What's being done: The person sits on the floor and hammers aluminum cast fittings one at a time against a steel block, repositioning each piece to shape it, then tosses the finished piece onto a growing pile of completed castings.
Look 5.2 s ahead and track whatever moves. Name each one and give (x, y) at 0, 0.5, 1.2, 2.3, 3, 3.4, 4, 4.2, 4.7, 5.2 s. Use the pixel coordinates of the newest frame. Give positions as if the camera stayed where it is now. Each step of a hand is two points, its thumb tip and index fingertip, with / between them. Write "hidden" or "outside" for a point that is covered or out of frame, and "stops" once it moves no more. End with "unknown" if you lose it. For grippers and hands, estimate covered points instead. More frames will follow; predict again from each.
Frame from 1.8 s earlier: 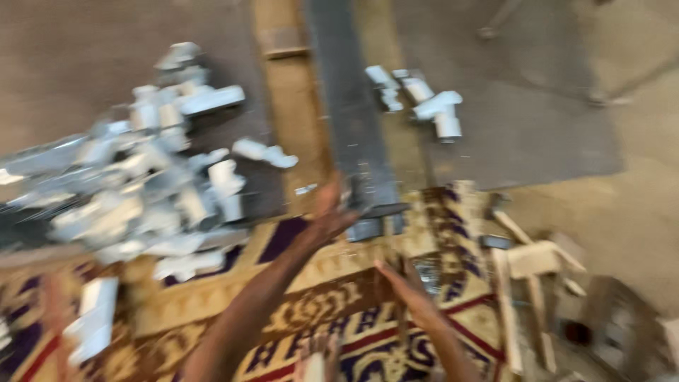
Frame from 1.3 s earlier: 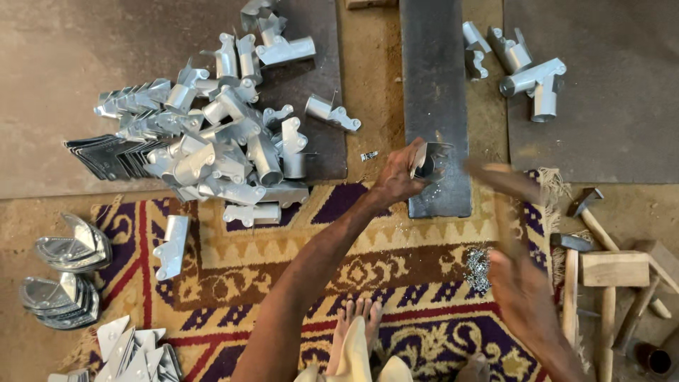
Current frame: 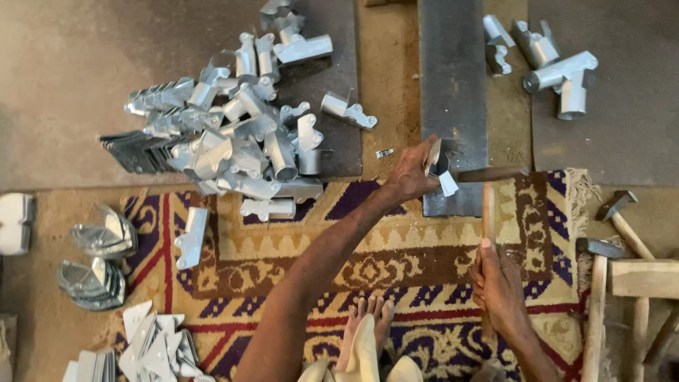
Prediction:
wooden-handled hammer with long tapered steel head: (488, 221) (466, 218) (469, 236) (469, 236) (469, 236) (469, 236) (469, 236) (469, 236) (493, 244) (458, 243)
silver tubular fitting with lobed flanges: (439, 162) (411, 175) (409, 194) (404, 195) stops
left hand: (444, 178)/(440, 154) (416, 189)/(410, 157) (415, 203)/(414, 185) (414, 200)/(412, 187) (415, 204)/(415, 196) (416, 205)/(416, 191) (415, 207)/(415, 196) (420, 201)/(417, 198) (417, 207)/(413, 197) (418, 209)/(415, 198)
right hand: (487, 248)/(478, 269) (467, 245)/(466, 249) (524, 264)/(528, 260) (472, 229)/(509, 208) (440, 208)/(453, 179) (438, 208)/(449, 174) (440, 209)/(449, 178) (437, 217)/(452, 185) (485, 268)/(477, 277) (468, 275)/(463, 287)

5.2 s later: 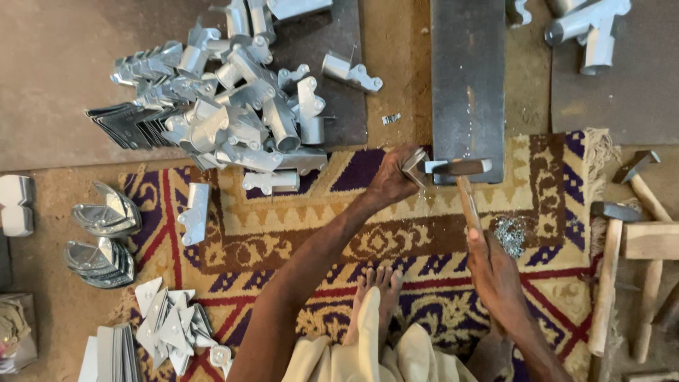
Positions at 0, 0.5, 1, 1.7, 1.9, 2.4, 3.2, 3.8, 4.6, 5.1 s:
wooden-handled hammer with long tapered steel head: (470, 210) (501, 225) (472, 204) (552, 222) (485, 207) (486, 210) (498, 207) (484, 200) stops
silver tubular fitting with lobed flanges: (416, 167) (419, 169) (417, 165) (425, 160) (429, 153) (444, 147) (438, 148) (408, 152) (542, 78) (656, 16)
left hand: (428, 176)/(425, 165) (425, 176)/(424, 170) (423, 178)/(423, 166) (427, 167)/(427, 148) (423, 163)/(417, 136) (447, 174)/(442, 130) (438, 117)/(431, 120) (411, 117)/(419, 122) (307, 112)/(274, 94) (373, 127)/(353, 101)
right hand: (480, 242)/(474, 254) (489, 241)/(487, 242) (478, 236)/(477, 249) (503, 249)/(497, 242) (483, 240)/(477, 253) (487, 241)/(479, 253) (507, 250)/(502, 258) (491, 221)/(470, 243) (623, 69)/(598, 71) outside/(657, 34)

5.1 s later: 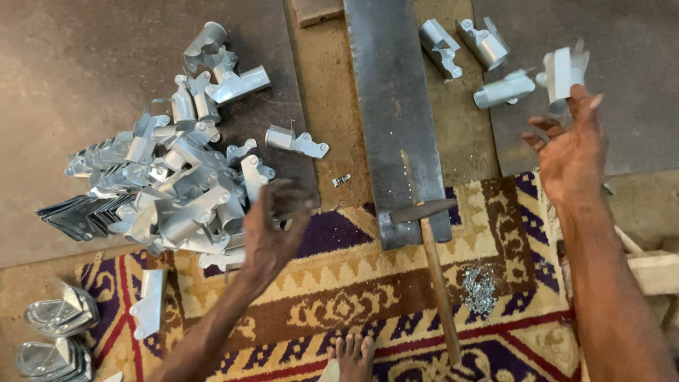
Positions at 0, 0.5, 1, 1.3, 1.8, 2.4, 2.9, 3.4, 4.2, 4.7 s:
silver tubular fitting with lobed flanges: (284, 202) (352, 251) (338, 310) (324, 291) (311, 307) (349, 295) (340, 291) stops
left hand: (310, 206)/(289, 181) (336, 262)/(345, 229) (311, 303)/(322, 283) (327, 299)/(318, 276) (314, 291)/(309, 284) (343, 298)/(335, 273) (344, 305)/(335, 268) (348, 313)/(325, 267) (348, 321)/(325, 272) (350, 322)/(328, 273)
right hand: (594, 102)/(572, 87) (505, 262)/(510, 254) (467, 307)/(473, 300) (472, 313)/(479, 306) (554, 324)/(562, 307) (557, 327)/(555, 321) (560, 317)/(564, 313) (568, 313)/(568, 306) (393, 254)/(401, 231) (398, 254)/(410, 229)

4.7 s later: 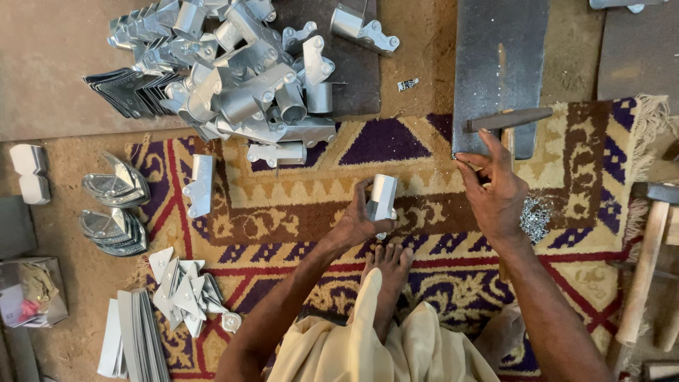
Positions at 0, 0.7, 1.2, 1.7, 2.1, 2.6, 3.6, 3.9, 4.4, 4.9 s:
silver tubular fitting with lobed flanges: (382, 201) (405, 223) (428, 253) (441, 271) (442, 272) (431, 262) (449, 270) (451, 258) (455, 248) (449, 242)
left hand: (392, 227)/(374, 180) (407, 259)/(402, 193) (431, 239)/(443, 208) (442, 258)/(443, 236) (446, 259)/(445, 239) (435, 241)/(435, 236) (449, 262)/(445, 251) (450, 286)/(436, 253) (461, 268)/(446, 233) (456, 263)/(445, 235)
right hand: (461, 162)/(487, 133) (451, 199)/(462, 181) (457, 223)/(446, 242) (476, 244)/(460, 261) (479, 254)/(465, 264) (485, 217)/(471, 215) (541, 212)/(484, 216) (543, 211)/(486, 212) (552, 209)/(493, 208) (517, 190)/(483, 200)

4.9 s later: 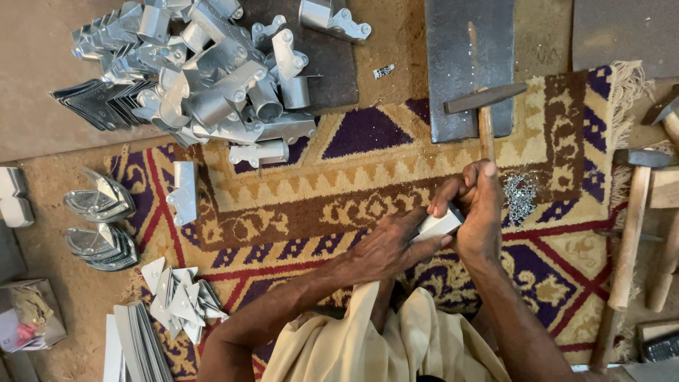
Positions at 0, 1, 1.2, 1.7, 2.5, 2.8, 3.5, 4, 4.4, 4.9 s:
wooden-handled hammer with long tapered steel head: (487, 147) (487, 147) (487, 150) (497, 171) (496, 209) (501, 198) (493, 202) (483, 186) (642, 226) (627, 261)
silver tubular fitting with lobed flanges: (437, 226) (418, 157) (419, 153) (422, 151) stops
left hand: (445, 246)/(432, 219) (425, 168)/(415, 153) (426, 162)/(418, 149) (431, 162)/(419, 149) (431, 162)/(420, 150) (432, 162)/(419, 152) (430, 163)/(422, 149) stops
right hand: (498, 169)/(467, 181) (486, 173)/(519, 158) (478, 178)/(511, 160) (488, 199)/(489, 211) (487, 222)/(488, 220) (492, 217)/(490, 221) (482, 216)/(489, 213) (482, 205)/(491, 199) (578, 258)/(549, 245) (550, 236)/(521, 229)

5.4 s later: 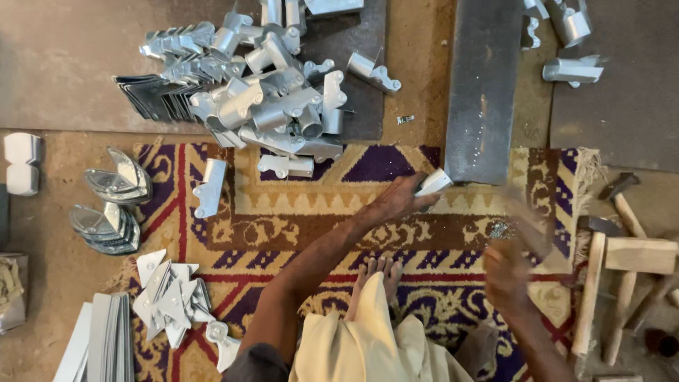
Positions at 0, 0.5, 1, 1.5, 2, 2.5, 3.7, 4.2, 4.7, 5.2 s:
wooden-handled hammer with long tapered steel head: (518, 242) (568, 203) (474, 215) (635, 299) (478, 205) (480, 198) (480, 198) (480, 198) (559, 193) (507, 186)
silver tubular fitting with lobed flanges: (433, 184) (430, 184) (428, 187) (428, 185) (425, 184) (406, 188) (431, 217) (454, 142) (466, 129) (467, 128)
left hand: (437, 197)/(427, 188) (436, 198)/(426, 179) (430, 198)/(423, 183) (434, 201)/(423, 184) (428, 205)/(418, 176) (417, 180)/(409, 171) (419, 181)/(420, 187) (463, 157)/(462, 125) (472, 145)/(468, 117) (468, 142)/(469, 117)
right hand: (493, 242)/(482, 245) (538, 249)/(518, 255) (472, 248)/(466, 262) (603, 288)/(561, 287) (470, 231)/(466, 250) (440, 223)/(449, 211) (443, 222)/(436, 216) (492, 203)/(493, 209) (537, 226)/(528, 246) (503, 218)/(495, 236)

